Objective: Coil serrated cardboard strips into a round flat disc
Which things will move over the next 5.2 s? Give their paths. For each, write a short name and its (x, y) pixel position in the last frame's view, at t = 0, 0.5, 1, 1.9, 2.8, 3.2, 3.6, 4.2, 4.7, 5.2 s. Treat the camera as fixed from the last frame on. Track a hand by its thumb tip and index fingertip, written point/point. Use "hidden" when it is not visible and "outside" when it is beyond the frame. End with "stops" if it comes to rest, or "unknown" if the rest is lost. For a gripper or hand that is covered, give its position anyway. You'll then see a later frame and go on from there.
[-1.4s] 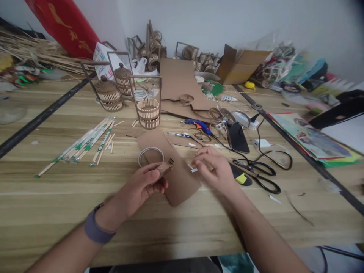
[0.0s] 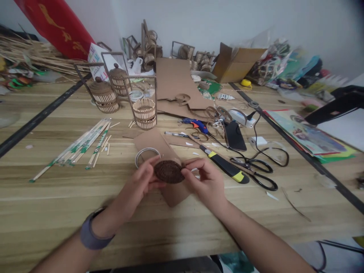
coiled cardboard disc: (169, 171) (163, 179) (166, 184) (155, 178) (164, 182) (166, 189) (165, 192) (159, 191) stops
narrow cardboard strip: hidden hidden (203, 146) (180, 160) (209, 172) (208, 178) (207, 180) (203, 181) (202, 182) (196, 181)
left hand: (155, 166)/(165, 160) (175, 192)/(164, 157) (175, 198)/(170, 167) (154, 173)/(166, 165) (166, 186)/(174, 174) (169, 187)/(178, 185) (169, 193)/(178, 189) (172, 203)/(176, 185) (166, 203)/(176, 178) (165, 200)/(172, 170)
right hand: (181, 171)/(185, 175) (169, 187)/(175, 187) (215, 149)/(213, 149) (189, 164)/(185, 160) (181, 170)/(174, 165) (177, 190)/(169, 180) (174, 197)/(168, 187) (167, 200)/(164, 195) (170, 209)/(163, 191) (176, 199)/(169, 185)

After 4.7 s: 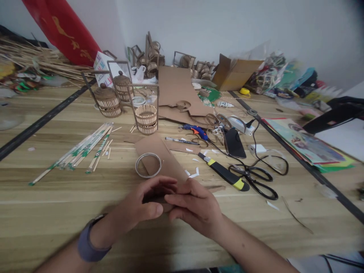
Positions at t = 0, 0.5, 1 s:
coiled cardboard disc: (159, 199) (160, 198) (163, 192)
narrow cardboard strip: (202, 190) (196, 188) (197, 182)
left hand: (166, 211)/(176, 184) (165, 207)/(172, 176) (172, 211)/(168, 173)
right hand: (170, 217)/(163, 198) (176, 206)/(169, 192) (175, 202)/(169, 193)

